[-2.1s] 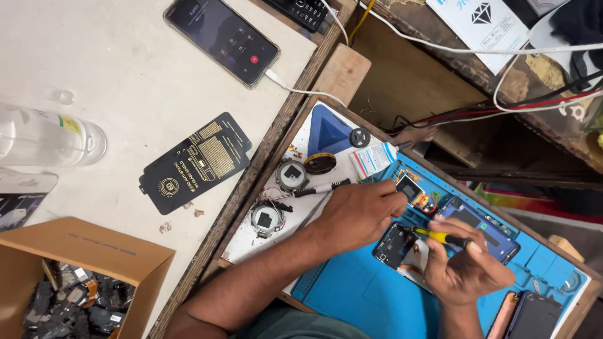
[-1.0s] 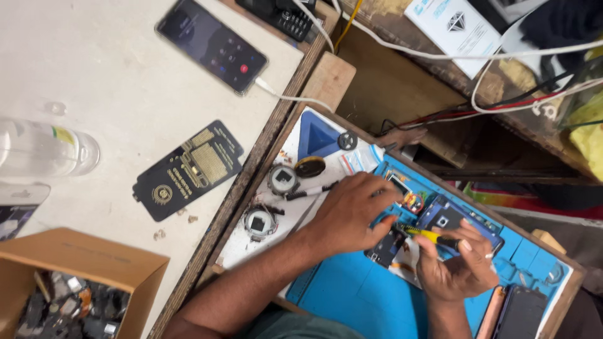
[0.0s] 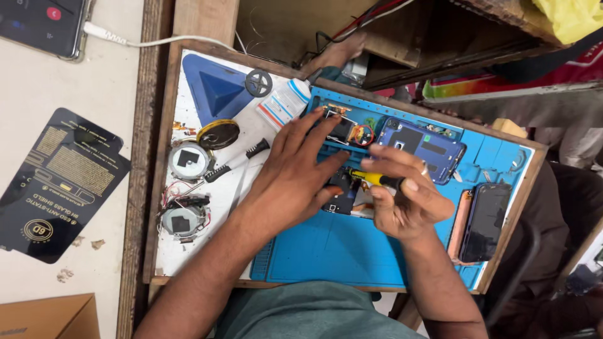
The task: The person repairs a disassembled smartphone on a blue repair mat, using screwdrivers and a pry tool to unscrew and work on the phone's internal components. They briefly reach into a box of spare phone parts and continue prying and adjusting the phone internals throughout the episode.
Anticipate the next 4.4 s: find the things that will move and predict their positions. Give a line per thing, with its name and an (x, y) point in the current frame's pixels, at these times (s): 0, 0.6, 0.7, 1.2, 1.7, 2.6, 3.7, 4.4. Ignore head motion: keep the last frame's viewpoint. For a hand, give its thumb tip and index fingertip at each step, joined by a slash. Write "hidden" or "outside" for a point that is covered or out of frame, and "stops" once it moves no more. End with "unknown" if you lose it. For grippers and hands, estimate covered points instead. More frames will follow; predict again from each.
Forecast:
yellow and black screwdriver: (374, 178) (369, 173) (372, 173) (366, 166) (368, 158) (426, 179) (383, 207) (329, 223)
left hand: (337, 197)/(346, 154) (328, 220)/(351, 121) (321, 225)/(352, 121) (317, 235)/(324, 98) (268, 206)/(299, 68) (295, 209)/(316, 115) (294, 197)/(324, 116) (114, 143)/(212, 95)
right hand: (367, 192)/(414, 181) (357, 188)/(405, 174) (351, 191)/(410, 176) (346, 180)/(406, 167) (342, 171)/(399, 152) (410, 184)/(487, 176) (373, 224)/(423, 221) (323, 230)/(327, 209)

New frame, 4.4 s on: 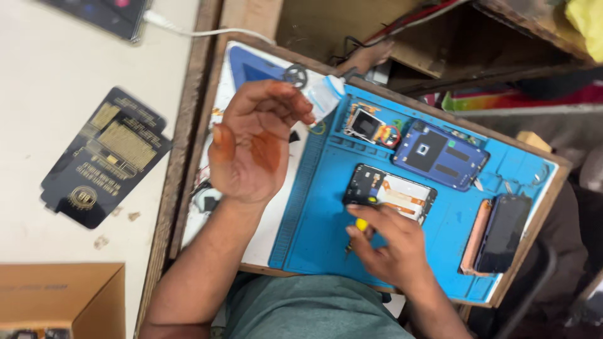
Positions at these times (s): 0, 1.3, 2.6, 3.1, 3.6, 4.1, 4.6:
yellow and black screwdriver: (361, 225) (252, 179) stops
white and black screwdriver: (290, 138) (452, 188) (452, 174) (452, 178) (442, 196) hidden hidden
left hand: (212, 134)/(284, 102) (361, 183)/(374, 151) (380, 198)/(379, 185) (373, 192)/(371, 187) (384, 175)/(391, 157) (276, 237)/(267, 213) outside
right hand: (352, 231)/(359, 212) (483, 199)/(499, 185) (475, 177)/(490, 174) (455, 187)/(497, 184) (426, 173)/(421, 160) (362, 153)/(364, 142) (352, 175)/(352, 164)

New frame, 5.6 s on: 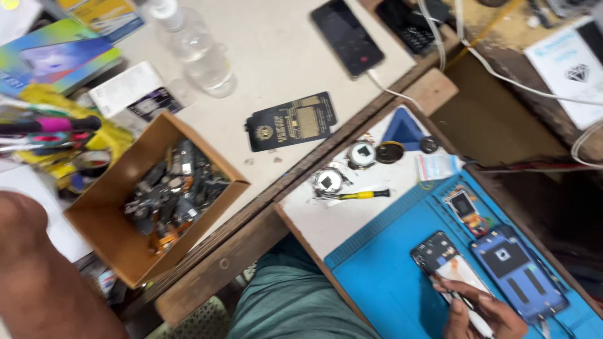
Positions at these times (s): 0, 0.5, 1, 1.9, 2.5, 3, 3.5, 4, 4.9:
white and black screwdriver: (479, 322) (459, 281) (420, 263) outside (53, 143) hidden hidden hidden hidden
pink and black screwdriver: (55, 124) (416, 299) (434, 307) (465, 292) (466, 281) (467, 273) (490, 290) (524, 315) (497, 296)
left hand: (30, 148)/(1, 142) (427, 271)/(426, 266) (420, 264)/(422, 256) outside (47, 158)/(51, 130) (47, 134)/(46, 110) (246, 193)/(246, 161) (418, 267)/(454, 240) (415, 279)/(447, 253)
right hand: (460, 295)/(490, 293) (437, 291)/(474, 266) (412, 291)/(436, 265) (449, 286)/(454, 263) (440, 236)/(412, 256) (438, 238)/(413, 261) (503, 233)/(489, 222) (502, 304)/(516, 284) (464, 286)/(538, 312)

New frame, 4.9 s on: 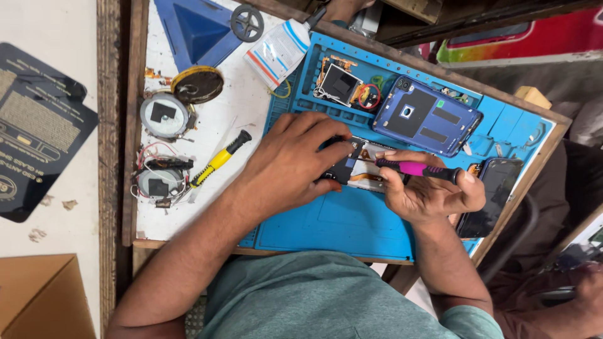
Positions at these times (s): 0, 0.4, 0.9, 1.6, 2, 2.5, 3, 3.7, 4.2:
pink and black screwdriver: (412, 169) (405, 173) (420, 162) (407, 180) (404, 181) (402, 179) (392, 185) (402, 182) (462, 147)
right hand: (380, 168)/(452, 175) (381, 169)/(438, 186) (392, 159)/(467, 164) (380, 190)/(446, 197) (394, 187)/(450, 197) (391, 186)/(444, 199) (379, 195)/(429, 205) (395, 181)/(438, 201) (452, 149)/(523, 139)

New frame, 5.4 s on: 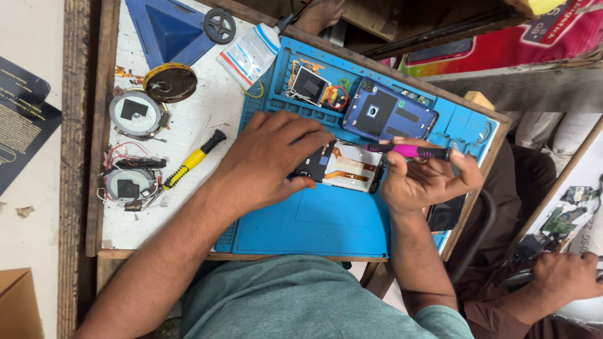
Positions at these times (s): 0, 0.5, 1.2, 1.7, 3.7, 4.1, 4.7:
pink and black screwdriver: (405, 151) (380, 176) (378, 176) (364, 185) (374, 174) (378, 174) (378, 163)
left hand: (310, 191)/(328, 137) (303, 194)/(330, 127) (303, 192)/(328, 126) (304, 193)/(329, 129) outside unknown
right hand: (391, 154)/(450, 154) (370, 177)/(421, 178) (366, 178)/(417, 180) (358, 191)/(400, 197) (356, 175)/(407, 173) (359, 175)/(411, 174) (359, 164)/(402, 159)

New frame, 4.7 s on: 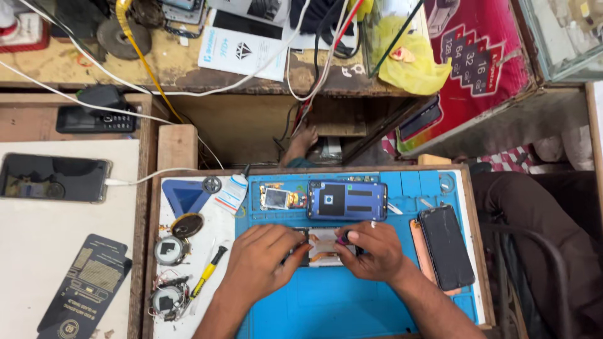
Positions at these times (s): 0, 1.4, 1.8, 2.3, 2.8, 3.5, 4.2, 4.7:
pink and black screwdriver: (343, 239) (347, 250) (346, 250) (353, 242) (350, 242) (350, 244) (364, 239) (386, 229)
left hand: (305, 251)/(300, 243) (301, 248)/(287, 250) (298, 251)/(290, 250) (301, 250)/(299, 243) (301, 248)/(302, 240) (304, 280)/(309, 236) (302, 280)/(304, 226) (306, 282)/(309, 235)
right hand: (335, 245)/(352, 231) (337, 248)/(337, 230) (335, 247)/(336, 230) (340, 248)/(362, 229) (338, 244)/(343, 223) (343, 253)/(350, 233) (354, 247)/(387, 224) (379, 229)/(415, 221)

